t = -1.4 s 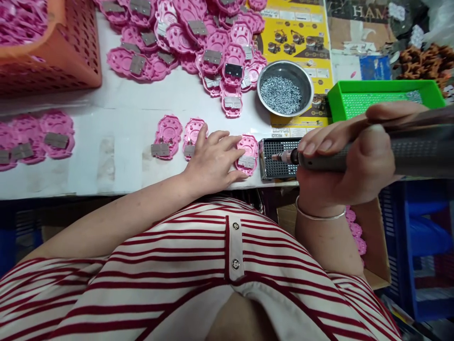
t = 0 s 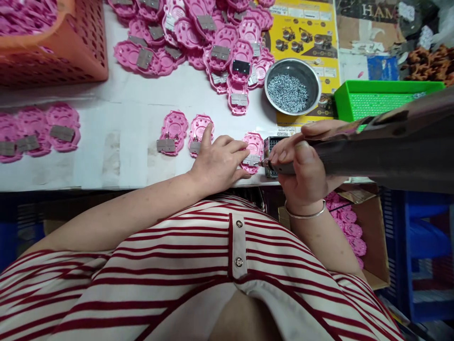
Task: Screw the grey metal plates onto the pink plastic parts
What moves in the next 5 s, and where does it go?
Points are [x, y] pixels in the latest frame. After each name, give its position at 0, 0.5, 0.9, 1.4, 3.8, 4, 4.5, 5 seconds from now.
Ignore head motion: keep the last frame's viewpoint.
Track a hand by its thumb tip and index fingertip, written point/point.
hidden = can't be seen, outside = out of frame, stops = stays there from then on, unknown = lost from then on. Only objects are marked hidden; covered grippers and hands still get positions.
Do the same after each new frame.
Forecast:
dark grey electric screwdriver: [365, 150] [379, 141] [419, 128] [415, 120] [419, 182] [418, 180] [421, 180] [395, 193]
left hand: [249, 169]/[250, 154] [249, 169]/[250, 157] [252, 171]/[251, 157] [252, 172]/[252, 157] [251, 170]/[251, 158] [251, 170]/[251, 158] [251, 170]/[250, 156] [257, 172]/[267, 163]
right hand: [290, 148]/[293, 130] [279, 150]/[280, 134] [376, 106]/[380, 96] [365, 104]/[371, 95] [348, 152]/[361, 136] [343, 155]/[359, 138] [362, 159]/[373, 145] [386, 179]/[359, 190]

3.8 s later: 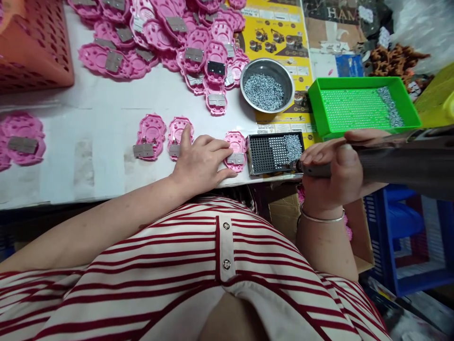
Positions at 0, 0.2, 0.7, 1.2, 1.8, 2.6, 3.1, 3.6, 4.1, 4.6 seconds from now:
dark grey electric screwdriver: [379, 166] [379, 164] [379, 163] [344, 175] [321, 149] [318, 128] [315, 127] [315, 120] [315, 129] [315, 141]
left hand: [236, 168]/[235, 155] [235, 168]/[235, 155] [236, 168]/[234, 154] [241, 169]/[250, 159] [230, 161]/[230, 162] [233, 163]/[230, 165] [232, 164]/[231, 167] [234, 167]/[232, 170] [231, 164]/[229, 169] [231, 157]/[231, 160]
right hand: [319, 143]/[331, 127] [314, 146]/[329, 129] [329, 148]/[340, 134] [336, 163]/[319, 176] [281, 148]/[282, 130] [261, 121]/[265, 105] [267, 124]/[267, 100] [253, 121]/[259, 99] unknown

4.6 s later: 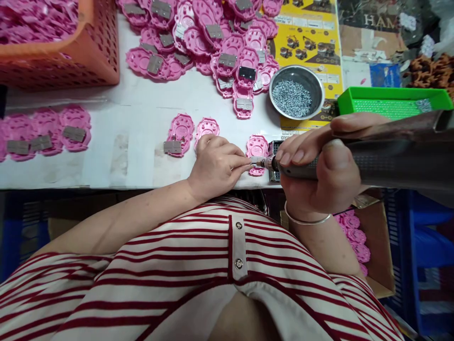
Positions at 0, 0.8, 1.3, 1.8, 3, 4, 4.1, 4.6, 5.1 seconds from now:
dark grey electric screwdriver: [369, 159] [364, 135] [356, 119] [369, 127] [403, 183] [360, 183] [360, 184] [404, 198] [401, 196]
pink plastic part with grey plate: [257, 154] [257, 155] [256, 154] [257, 155] [257, 154] [203, 62] stops
pink plastic part with grey plate: [206, 133] [206, 133] [206, 133] [206, 133] [206, 133] [206, 133] [209, 138] [258, 158] [257, 157]
pink plastic part with grey plate: [179, 135] [179, 135] [179, 135] [179, 135] [179, 135] [185, 129] [188, 130] [236, 145] [228, 141]
left hand: [252, 163]/[251, 165] [252, 173]/[247, 178] [252, 172]/[247, 177] [251, 172]/[249, 176] [259, 176]/[264, 149] [203, 160]/[209, 138] [206, 157]/[212, 138] [249, 176]/[255, 158] [248, 172]/[253, 156]
right hand: [330, 150]/[319, 147] [289, 134]/[291, 111] [274, 129]/[276, 117] [294, 125]/[301, 105] [353, 166]/[352, 154] [353, 166]/[332, 180] [352, 165]/[334, 179] [377, 178]/[364, 184] [375, 180]/[355, 179]

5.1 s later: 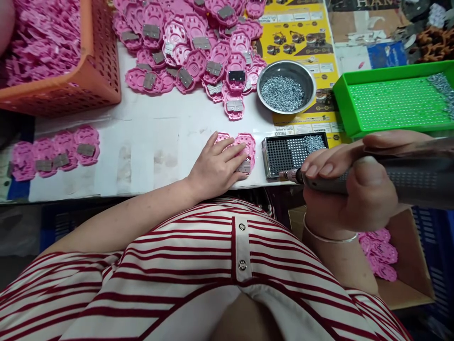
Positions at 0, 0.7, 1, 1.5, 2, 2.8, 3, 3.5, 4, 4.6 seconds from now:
dark grey electric screwdriver: [387, 177] [386, 175] [386, 174] [385, 173] [381, 165] [361, 136] [355, 127] [347, 117] [375, 128] [414, 142]
pink plastic part with grey plate: [245, 153] [245, 154] [246, 156] [248, 154] [248, 154] [247, 153] [247, 153] [246, 152] [247, 153] [254, 155]
left hand: [245, 171]/[249, 155] [245, 171]/[243, 163] [242, 172]/[241, 163] [245, 163]/[243, 165] [247, 163]/[249, 156] [243, 160]/[247, 160] [244, 159]/[246, 160] [242, 158]/[247, 161] [242, 158]/[248, 162] [249, 163]/[249, 163]
right hand: [357, 163]/[339, 165] [351, 164]/[375, 135] [353, 167]/[374, 133] [354, 161]/[338, 166] [342, 152]/[347, 132] [298, 129]/[301, 108] [286, 129]/[290, 106] [278, 124]/[289, 107] unknown

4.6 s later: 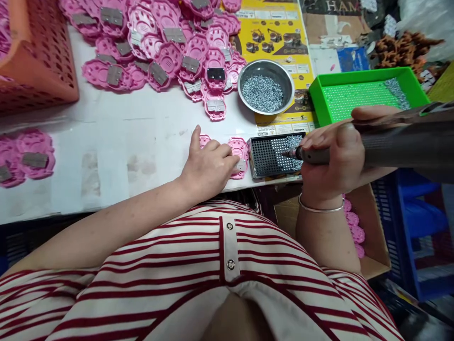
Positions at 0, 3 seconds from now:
dark grey electric screwdriver: [379, 145] [386, 173]
right hand: [346, 133]/[355, 111] [341, 147]/[352, 130]

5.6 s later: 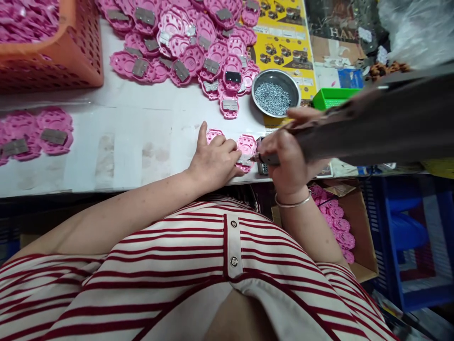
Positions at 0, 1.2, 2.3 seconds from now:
dark grey electric screwdriver: [362, 131] [401, 154] [332, 120]
right hand: [295, 129]/[309, 106] [358, 131]/[380, 122] [270, 124]/[282, 106]

